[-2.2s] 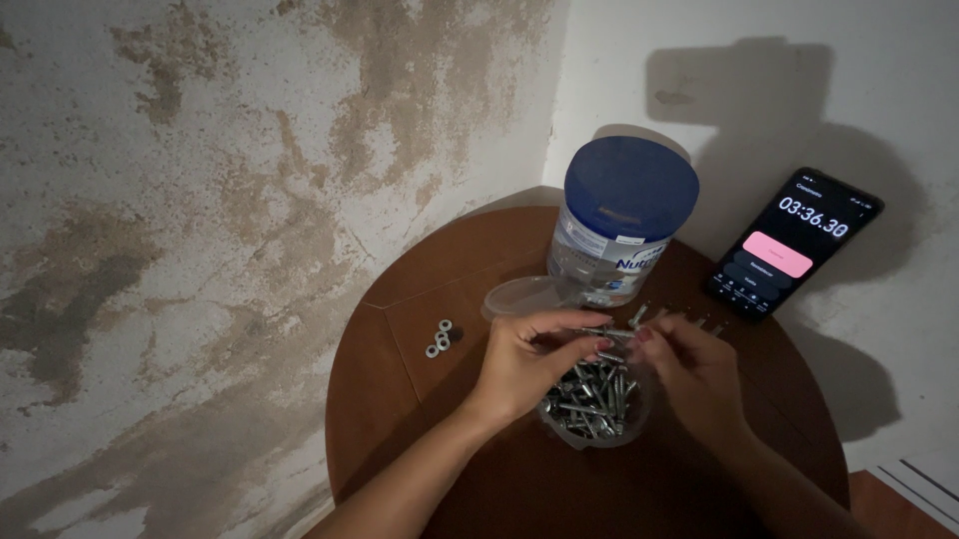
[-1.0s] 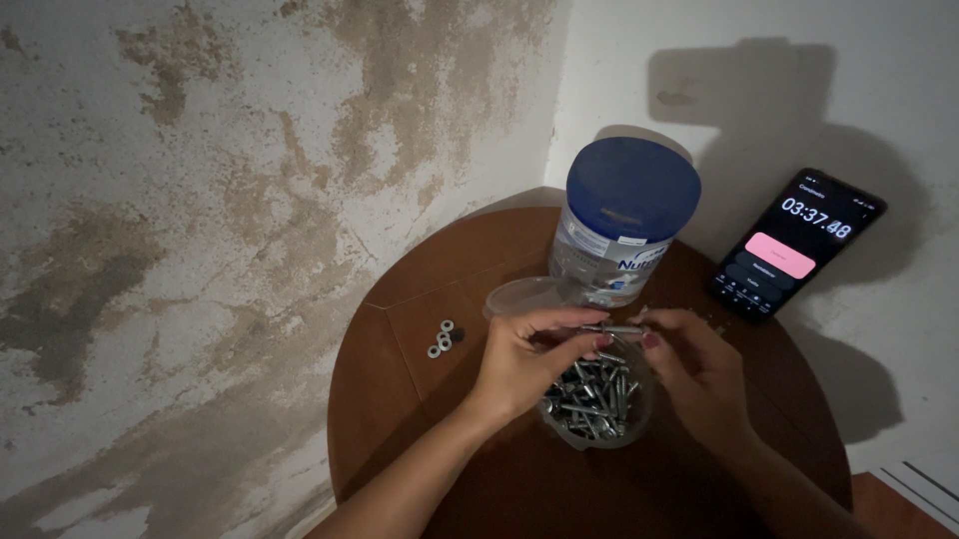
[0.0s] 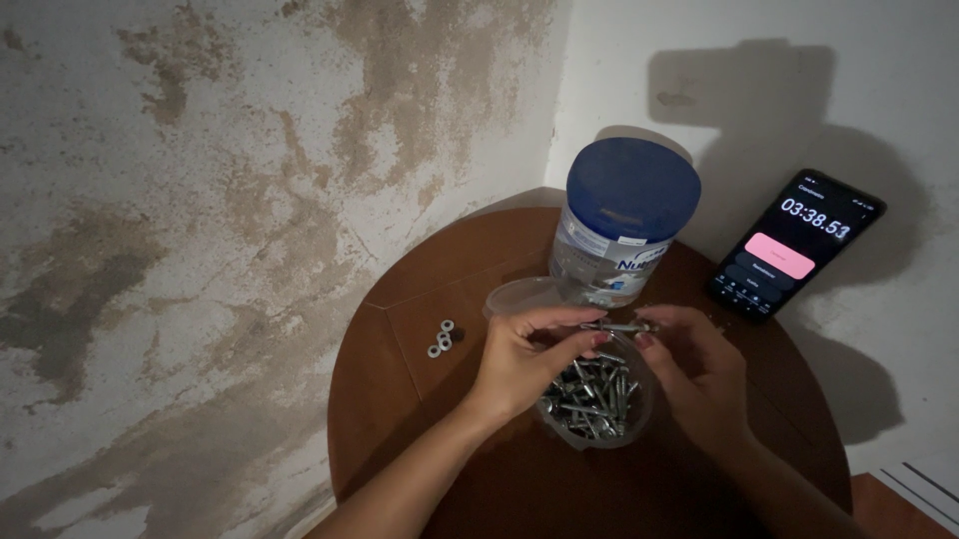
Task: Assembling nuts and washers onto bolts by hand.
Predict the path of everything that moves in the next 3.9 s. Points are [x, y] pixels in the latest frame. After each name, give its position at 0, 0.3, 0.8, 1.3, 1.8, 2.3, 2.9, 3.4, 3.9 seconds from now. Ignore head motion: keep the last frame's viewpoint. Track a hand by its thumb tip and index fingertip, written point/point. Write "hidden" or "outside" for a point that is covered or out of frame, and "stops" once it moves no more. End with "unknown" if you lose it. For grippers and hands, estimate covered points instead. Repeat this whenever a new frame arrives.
right hand: [649, 341]/[643, 316] [663, 334]/[644, 344] [644, 342]/[638, 323] [646, 338]/[636, 328] [654, 333]/[636, 358] [642, 345]/[636, 324] [682, 371]/[726, 336] [715, 439]/[727, 416] unknown

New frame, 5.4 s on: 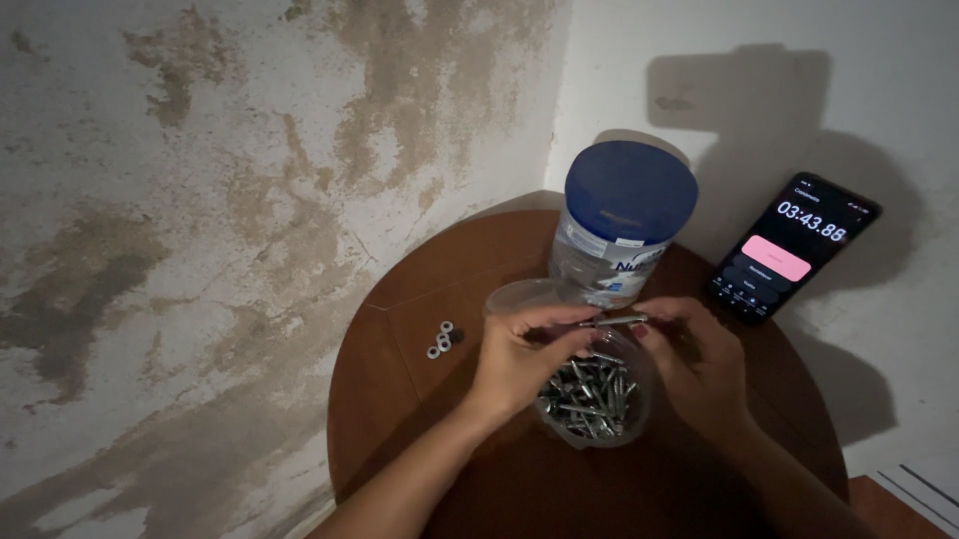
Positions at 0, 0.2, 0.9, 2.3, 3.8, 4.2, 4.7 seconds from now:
silver bolt: [619, 320] [615, 327] [612, 324] [625, 314] hidden hidden [741, 345]
left hand: [599, 332]/[595, 303] [601, 337]/[598, 306] [597, 335]/[594, 307] [535, 299]/[534, 274] [439, 316]/[440, 320] [577, 343]/[581, 332] [596, 378]/[591, 372]
right hand: [647, 324]/[640, 316] [648, 325]/[631, 332] [650, 326]/[627, 339] [660, 323]/[667, 314] [812, 244]/[808, 232] [781, 278]/[782, 264] [747, 346]/[736, 339]

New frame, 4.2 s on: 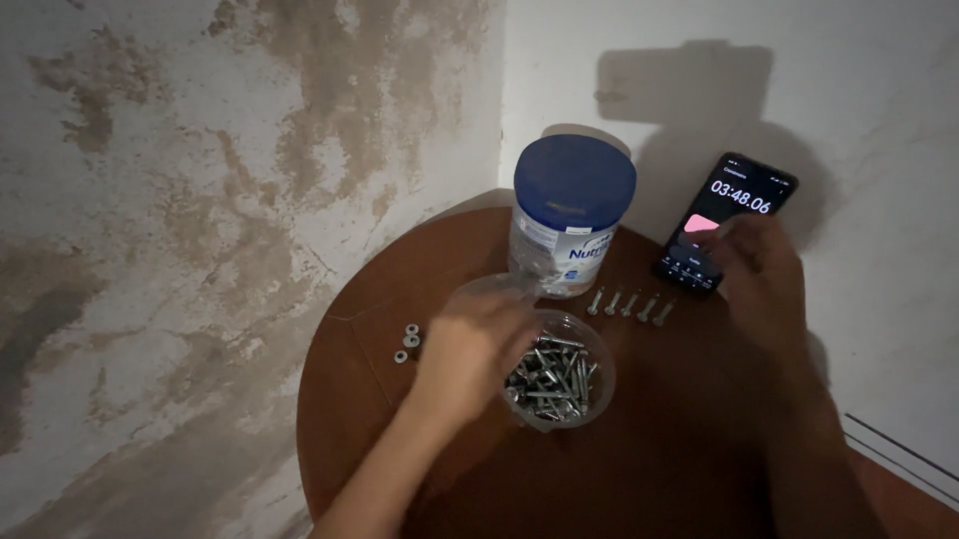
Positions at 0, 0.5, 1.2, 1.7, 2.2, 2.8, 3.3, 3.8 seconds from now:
left hand: [537, 327]/[540, 316] [559, 359]/[554, 354] [556, 378]/[561, 373] [559, 378]/[561, 371] [561, 372]/[564, 366] [550, 368]/[559, 359] [547, 355]/[551, 346] [547, 347]/[550, 331]
right hand: [718, 248]/[717, 235] [697, 315]/[687, 310] [684, 323]/[676, 308] [694, 332]/[691, 280] [656, 297]/[656, 279] [568, 366]/[560, 351] [568, 387]/[554, 355] [571, 371]/[557, 348]

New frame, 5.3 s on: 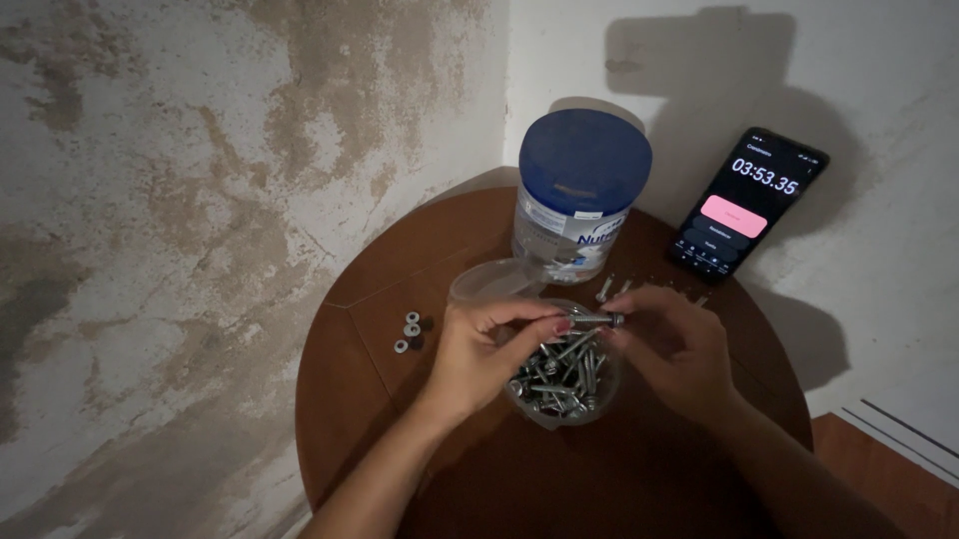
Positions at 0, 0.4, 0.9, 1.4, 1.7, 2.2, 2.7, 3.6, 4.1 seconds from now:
left hand: [565, 325]/[563, 313] [569, 331]/[570, 317] [563, 325]/[565, 313] [562, 320]/[564, 310] [571, 328]/[573, 316] [565, 324]/[566, 314] [577, 339]/[576, 323] [570, 337]/[575, 350] [554, 319]/[564, 337]
right hand: [616, 331]/[613, 302] [616, 330]/[604, 318] [610, 332]/[606, 312] [608, 332]/[609, 304] [611, 324]/[603, 320] [609, 332]/[606, 306] [621, 321]/[608, 332] [621, 315]/[613, 344] [615, 327]/[606, 300]

